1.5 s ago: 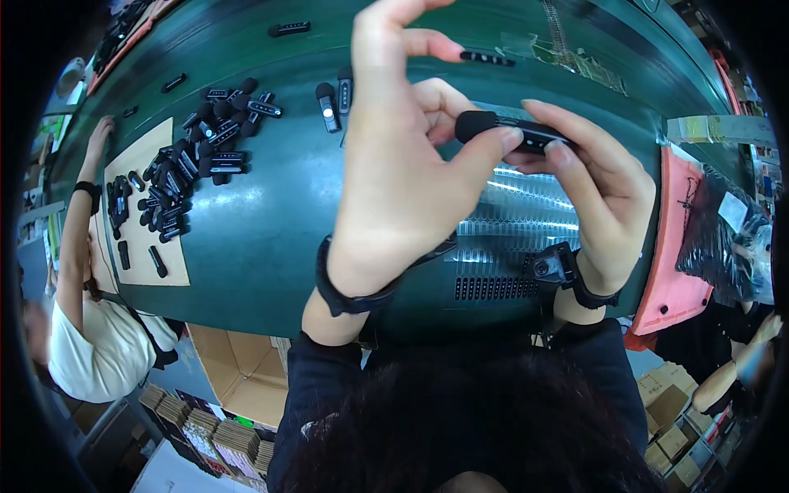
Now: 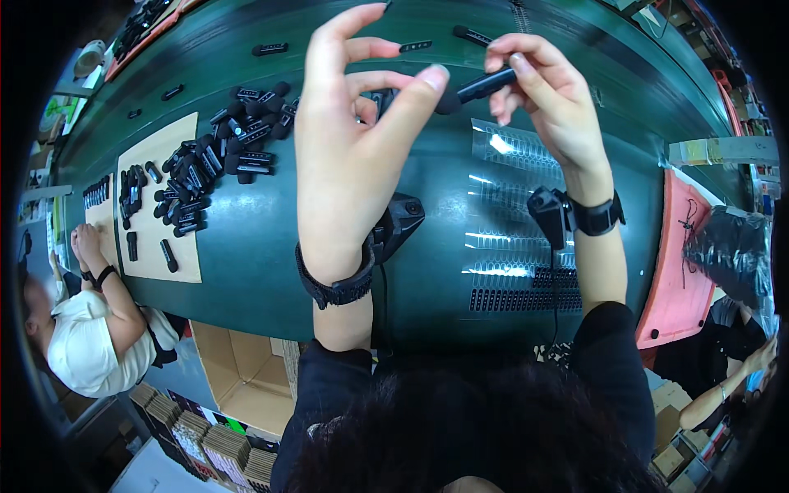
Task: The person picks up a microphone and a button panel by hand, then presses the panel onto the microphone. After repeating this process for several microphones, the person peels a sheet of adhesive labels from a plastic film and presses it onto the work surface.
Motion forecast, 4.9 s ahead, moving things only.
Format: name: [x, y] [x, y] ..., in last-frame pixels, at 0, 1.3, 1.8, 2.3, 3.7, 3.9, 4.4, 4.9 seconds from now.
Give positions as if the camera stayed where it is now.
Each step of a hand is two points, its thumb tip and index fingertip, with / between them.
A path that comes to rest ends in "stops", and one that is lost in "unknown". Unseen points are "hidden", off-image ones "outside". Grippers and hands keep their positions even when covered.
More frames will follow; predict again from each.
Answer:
black clip-on microphone: [477, 90] [531, 132] [534, 136] [545, 135] [473, 36] [445, 30] stops
black clip-on microphone: hidden hidden hidden hidden [381, 94] [381, 98] [401, 62] [503, 97]
thin black button panel: [415, 47] [544, 143] [555, 151] [546, 134] hidden hidden hidden hidden
thin black button panel: [388, 5] hidden hidden [488, 29] [279, 41] [279, 46] [395, 81] [527, 158]
thin black button panel: hidden hidden hidden hidden [282, 158] [276, 161] [290, 155] [341, 159]
left hand: [427, 69]/[379, 11] [504, 145]/[470, 55] [527, 174]/[496, 82] [521, 116]/[492, 51] [268, 78]/[262, 56] [260, 77]/[260, 55] [339, 102]/[335, 96] [489, 146]/[454, 158]
right hand: [508, 66]/[485, 54] [556, 175]/[717, 141] [563, 166]/[688, 103] [551, 179]/[679, 96] [492, 36]/[488, 17] [412, 95]/[392, 89] [459, 77]/[452, 49] [513, 172]/[552, 127]

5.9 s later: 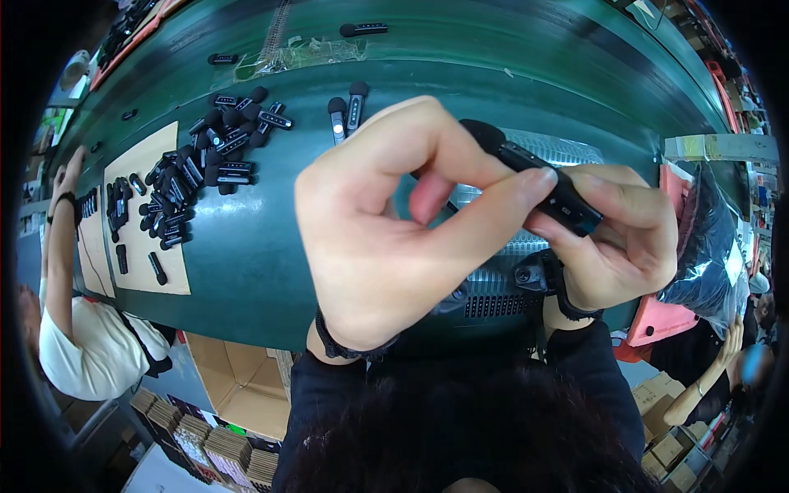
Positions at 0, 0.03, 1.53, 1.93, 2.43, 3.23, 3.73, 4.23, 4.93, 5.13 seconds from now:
black clip-on microphone: [534, 176] [538, 177] [359, 45] stops
black clip-on microphone: hidden hidden [366, 166] [398, 128] [517, 168] [577, 211] [624, 243] [615, 227] [495, 67] [504, 57]
thin black button panel: [449, 206] [445, 204] [279, 143] [316, 144] [428, 116] [540, 181] [580, 203] [592, 188] hidden hidden
left hand: [514, 177]/[476, 197] [514, 176]/[479, 195] [242, 86]/[238, 68] [298, 104]/[276, 72] [393, 135]/[387, 75] [512, 185]/[487, 129] [546, 194]/[542, 159] [541, 166]/[534, 156] [486, 117]/[477, 107] [553, 187]/[552, 176]
right hand: [518, 214]/[583, 177] [525, 208]/[587, 172] [382, 172]/[359, 151] [394, 122]/[381, 115] [506, 150]/[504, 119] [520, 189]/[639, 83] [548, 203]/[673, 116] [566, 203]/[650, 116] [499, 47]/[489, 34] [510, 44]/[510, 35]

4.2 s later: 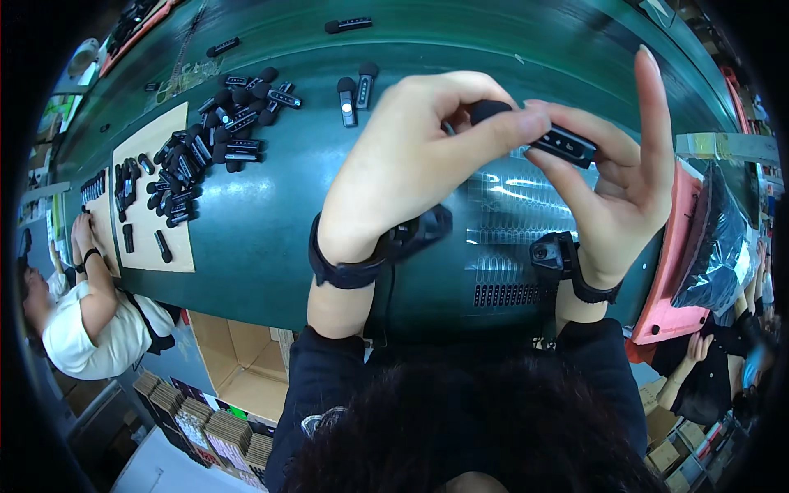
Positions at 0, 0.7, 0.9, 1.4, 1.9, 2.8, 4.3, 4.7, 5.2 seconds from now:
black clip-on microphone: [535, 132] [465, 38] [493, 37] [476, 40] stops
black clip-on microphone: [348, 101] [348, 101] [348, 101] [348, 101] [348, 101] hidden [480, 133] [516, 116] [485, 74]
thin black button panel: hidden hidden hidden hidden hidden [284, 142] [504, 158] [539, 152] [491, 110]
thin black button panel: hidden hidden hidden hidden hidden [233, 43] outside outside outside
thin black button panel: hidden hidden hidden hidden hidden [285, 156] [389, 168] [419, 175] [447, 182]
left hand: [505, 123]/[498, 115] [459, 87]/[452, 80] [538, 160]/[539, 151] [555, 254]/[556, 253] [546, 237]/[545, 236] [247, 152]/[173, 70] [449, 145]/outside [459, 124]/outside [465, 102]/outside
right hand: [532, 159]/[611, 50] [477, 22]/[468, 11] [503, 27]/[503, 18] [552, 202]/[567, 178] [543, 171]/[561, 149] [335, 123]/[327, 120] [498, 181]/[517, 128] [519, 166]/[544, 121] [501, 134]/[505, 88]

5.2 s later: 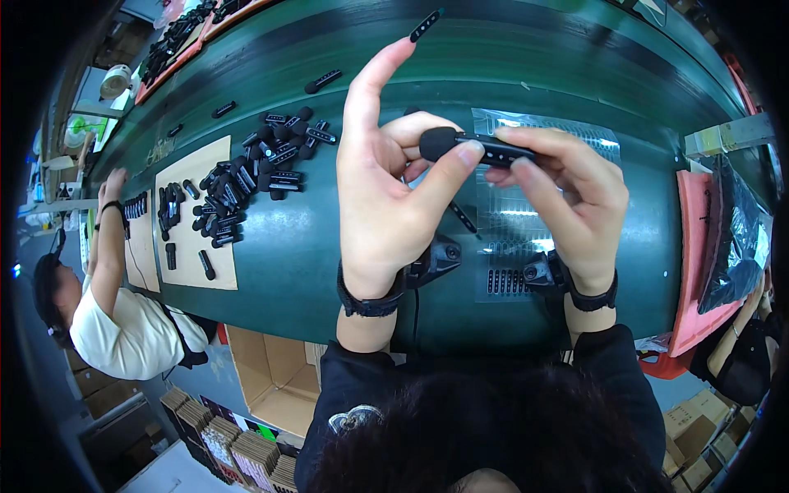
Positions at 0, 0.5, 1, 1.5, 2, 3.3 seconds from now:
black clip-on microphone: [478, 149] [447, 118] [474, 51] [277, 66] stops
black clip-on microphone: [398, 125] [398, 125] [398, 125] [373, 101] [479, 116] [506, 171]
thin black button panel: [496, 157] [444, 120] hidden hidden hidden hidden
thin black button panel: [425, 25] [363, 55] [309, 91] [342, 131] [422, 156] [526, 183]
thin black button panel: [464, 218] [411, 173] [306, 145] [331, 166] hidden [411, 186]
left hand: [475, 152]/[405, 51] [407, 122]/[354, 61] [280, 116]/[283, 102] [315, 135]/[302, 133] [380, 148]/[361, 166] [464, 165]/[442, 166]
right hand: [506, 174]/[506, 137] [473, 112]/[455, 89] [457, 65]/[453, 47] [384, 117]/[373, 96] [465, 123]/[453, 100] [504, 198]/[500, 147]

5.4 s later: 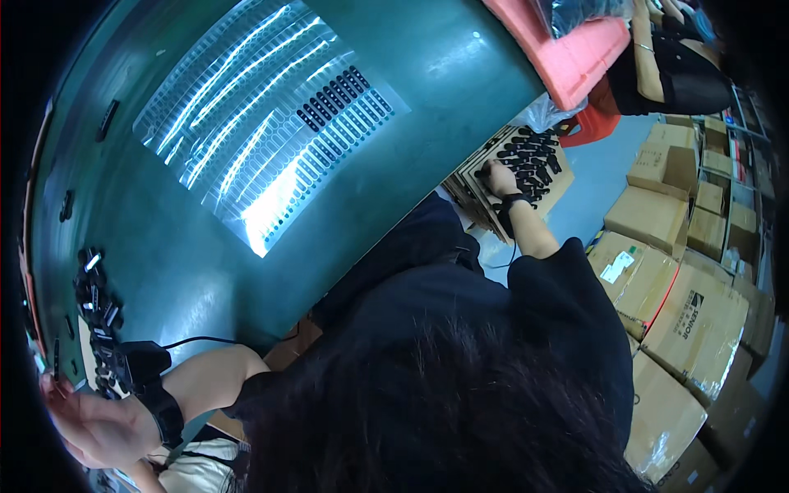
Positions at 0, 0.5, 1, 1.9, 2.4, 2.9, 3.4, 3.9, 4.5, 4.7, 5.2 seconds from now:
black clip-on microphone: hidden hidden [497, 162] [53, 238] [62, 264] [72, 251] [65, 269] [67, 261] [71, 257] [77, 245] [86, 201]
thin black button panel: hidden hidden hidden [90, 273] [85, 241] [96, 228] [83, 258] [85, 251] [89, 240] [92, 228] [107, 172]
right hand: [486, 175]/[487, 168] [480, 172]/[483, 170] [521, 157]/[518, 145] [98, 219]/[54, 187] [124, 208]/[73, 194] [147, 201]/[84, 192] [124, 228]/[69, 212] [137, 224]/[75, 201] [133, 239]/[84, 201] [131, 224]/[79, 203] [116, 180]/[85, 160]

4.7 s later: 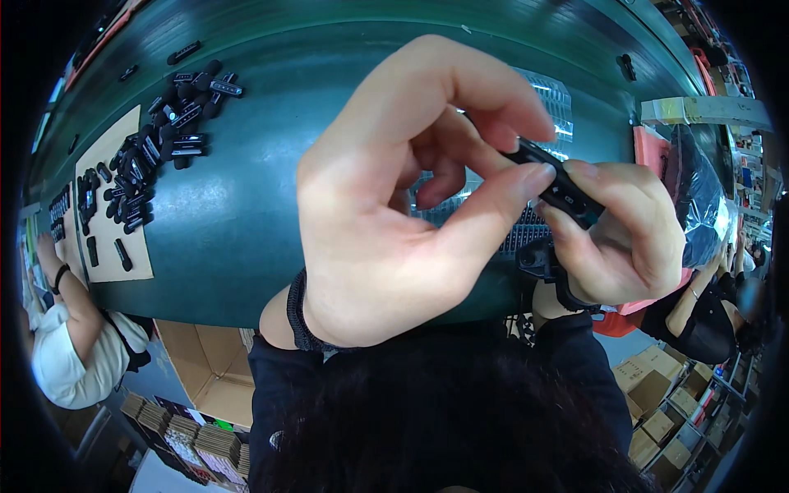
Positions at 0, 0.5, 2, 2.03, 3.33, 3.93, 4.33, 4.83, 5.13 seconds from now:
black clip-on microphone: [546, 176] [523, 130] outside stops
black clip-on microphone: [627, 67] [627, 67] [541, 6] [535, 12] [498, 158] [502, 160] [501, 133] [465, 106] [456, 77]
thin black button panel: [561, 194] [537, 142] hidden hidden hidden hidden hidden hidden hidden
left hand: [507, 180]/[512, 105] [499, 136]/[497, 123] [402, 92]/[402, 37] [402, 98]/[400, 42] [481, 167]/[422, 107] [479, 158]/[434, 121] [501, 143]/[492, 141] [470, 99]/[461, 99] [445, 81]/[432, 62]
right hand: [537, 213]/[573, 164] [542, 163]/[565, 125] [578, 9]/[564, 1] [574, 12]/[558, 2] [493, 173]/[507, 126] [492, 165]/[503, 127] [520, 146]/[524, 103] [505, 100]/[479, 78] [488, 58]/[461, 43]

